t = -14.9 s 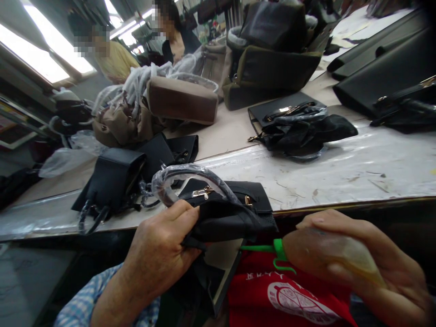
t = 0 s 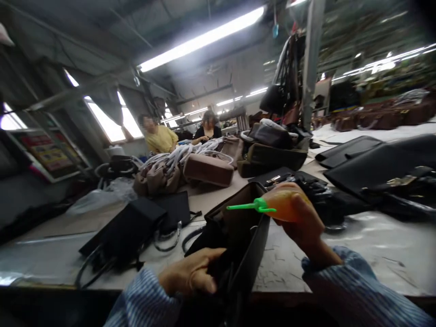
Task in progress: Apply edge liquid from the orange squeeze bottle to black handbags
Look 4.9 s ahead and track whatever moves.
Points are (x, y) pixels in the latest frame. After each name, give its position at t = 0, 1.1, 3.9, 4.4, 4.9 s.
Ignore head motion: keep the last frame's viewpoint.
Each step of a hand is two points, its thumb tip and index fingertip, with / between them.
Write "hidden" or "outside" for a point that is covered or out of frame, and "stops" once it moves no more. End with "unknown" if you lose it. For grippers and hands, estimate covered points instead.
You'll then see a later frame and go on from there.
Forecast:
orange squeeze bottle with green nozzle: (281, 205) (290, 212) hidden hidden (316, 265)
black handbag with plastic-wrapped handles: (232, 247) (236, 239) hidden hidden hidden
left hand: (220, 301)/(238, 275) (223, 243)/(231, 256) unknown
right hand: (294, 193)/(278, 190) (298, 201)/(282, 197) unknown

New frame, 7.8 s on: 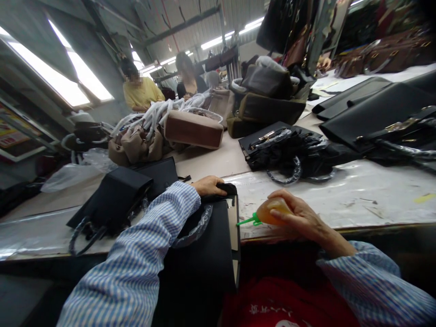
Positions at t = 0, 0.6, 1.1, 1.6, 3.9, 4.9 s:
orange squeeze bottle with green nozzle: (274, 212) (275, 218) (277, 225) (278, 231) (287, 223) (300, 221)
black handbag with plastic-wrapped handles: (204, 243) (203, 242) (202, 241) (203, 240) (196, 236) (215, 237)
left hand: (226, 195)/(225, 194) (226, 195)/(225, 194) (226, 195)/(226, 193) (227, 195)/(226, 193) (207, 181)/(208, 182) (226, 209)/(222, 208)
right hand: (267, 207)/(267, 200) (270, 217)/(268, 207) (274, 228)/(271, 217) (274, 231)/(272, 220) (284, 223)/(283, 210) (295, 217)/(296, 210)

